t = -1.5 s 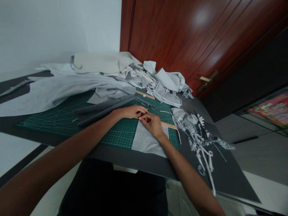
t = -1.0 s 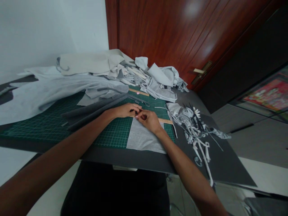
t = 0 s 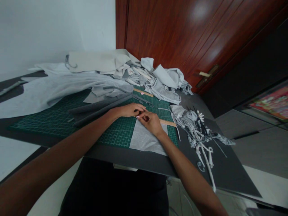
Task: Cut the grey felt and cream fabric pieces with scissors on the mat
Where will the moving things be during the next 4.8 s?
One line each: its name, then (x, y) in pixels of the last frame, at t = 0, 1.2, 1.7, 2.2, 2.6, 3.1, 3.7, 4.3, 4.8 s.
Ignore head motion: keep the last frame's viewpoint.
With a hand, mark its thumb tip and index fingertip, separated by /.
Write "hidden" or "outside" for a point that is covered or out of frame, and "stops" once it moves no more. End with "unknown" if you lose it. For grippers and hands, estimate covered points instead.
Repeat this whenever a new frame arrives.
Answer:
long wooden ruler: (148, 119) (148, 118) (148, 118) (148, 117) (150, 117) (149, 117) (151, 116) (151, 113) (151, 112)
pink tailor's chalk: (138, 118) (145, 118) (157, 112) (158, 107) stops
left hand: (139, 112)/(145, 116) (140, 112)/(144, 116) (140, 113)/(145, 115) (142, 111)/(151, 110) (150, 109)/(156, 105) (143, 117)/(146, 114) (140, 112)/(140, 111) (137, 109)/(137, 110) (136, 109)/(138, 111)
right hand: (138, 118)/(139, 119) (146, 119)/(147, 120) (159, 111)/(158, 111) (168, 105)/(160, 102) (158, 109)/(146, 111) (159, 119)/(158, 116) (166, 125)/(164, 121) (167, 121)/(165, 120) (168, 119)/(165, 119)

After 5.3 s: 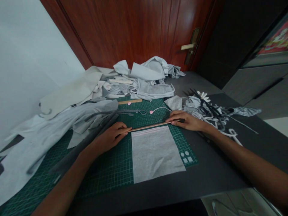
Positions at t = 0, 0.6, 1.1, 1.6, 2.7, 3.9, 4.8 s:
long wooden ruler: (147, 127) (148, 130) (148, 131) (148, 130) (149, 129) (150, 131) (151, 133)
left hand: (127, 133)/(134, 129) (128, 139)/(135, 132) (129, 139)/(136, 133) (126, 137)/(136, 132) (126, 135)/(134, 132) (127, 140)/(137, 135) (130, 143)/(137, 138)
right hand: (172, 123)/(165, 122) (173, 127)/(165, 124) (175, 128)/(166, 125) (175, 126)/(170, 123) (175, 125)/(173, 125) (176, 127)/(174, 126) (177, 129)/(171, 126)

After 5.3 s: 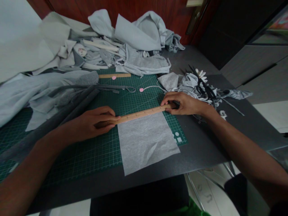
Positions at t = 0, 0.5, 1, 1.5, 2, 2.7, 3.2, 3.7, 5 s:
left hand: (112, 124)/(120, 121) (111, 122)/(120, 117) (110, 122)/(121, 116) (111, 127)/(124, 119) (112, 127)/(124, 120) (110, 129)/(117, 121) (112, 127)/(116, 122) (112, 127)/(116, 121) (112, 114)/(116, 107)
right hand: (168, 111)/(163, 108) (167, 108)/(163, 107) (168, 107)/(161, 106) (168, 111)/(159, 109) (169, 112)/(158, 108) (173, 113)/(165, 106) (173, 111)/(168, 108) (173, 111)/(168, 107) (169, 109)/(164, 103)

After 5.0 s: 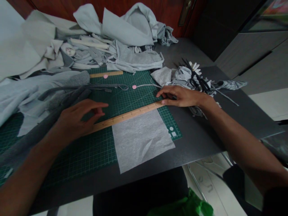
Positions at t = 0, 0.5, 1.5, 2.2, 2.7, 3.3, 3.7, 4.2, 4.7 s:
pink tailor's chalk: (134, 87) (134, 87) (134, 87) (134, 87) (134, 87) (133, 89) (135, 89) (113, 115) (108, 125)
left hand: (104, 114)/(107, 106) (111, 125)/(117, 111) (113, 126)/(125, 118) (109, 121)/(125, 120) (112, 120)/(126, 122) (111, 121)/(123, 125) (113, 120)/(122, 124) (115, 117)/(120, 121) (114, 116)/(118, 113)
right hand: (162, 105)/(157, 99) (164, 109)/(161, 103) (165, 108)/(161, 104) (165, 108)/(160, 104) (158, 96)/(153, 96) (132, 88)/(133, 88) (134, 89)/(134, 89) (112, 118)/(113, 117) (109, 126)/(108, 126)

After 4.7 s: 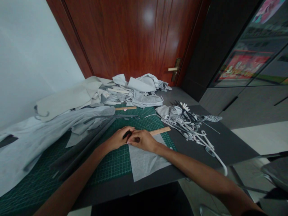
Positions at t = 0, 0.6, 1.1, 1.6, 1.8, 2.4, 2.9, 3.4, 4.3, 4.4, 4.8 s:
pink tailor's chalk: (128, 142) (128, 142) (129, 141) (131, 141) (132, 140) (136, 139) (140, 138) (145, 136) (152, 134) (152, 134) (157, 133)
left hand: (132, 136)/(135, 134) (132, 136)/(134, 136) (131, 136)/(132, 140) stops
right hand: (129, 143)/(129, 143) (130, 143)/(129, 143) (133, 142)/(131, 143) (134, 141)/(132, 142) (135, 141)/(133, 141) (139, 140)/(137, 140) (142, 139)/(141, 139) (148, 137)/(146, 137) (155, 136)/(153, 136) (156, 135)/(154, 136) (159, 135)/(157, 135)

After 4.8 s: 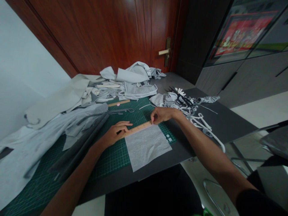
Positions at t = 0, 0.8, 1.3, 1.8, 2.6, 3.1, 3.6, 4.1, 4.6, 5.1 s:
pink tailor's chalk: (152, 123) (154, 121) (139, 128) (140, 128) (157, 121) (127, 133) (124, 138) (124, 138) (133, 119) (136, 115)
left hand: (127, 130)/(128, 135) (127, 131)/(134, 131) (128, 131)/(133, 132) (128, 131)/(133, 132) (127, 132)/(134, 131) (127, 130)/(132, 127) (128, 131)/(132, 127) (128, 132)/(132, 128) (128, 132)/(132, 127) (124, 131)/(128, 125)
right hand: (154, 125)/(153, 125) (155, 123)/(154, 123) (141, 129)/(140, 130) (144, 129)/(141, 131) (160, 123)/(158, 122) (129, 133)/(130, 133) (126, 138)/(126, 138) (127, 138)/(126, 138) (134, 120)/(134, 120) (141, 116)/(140, 114)

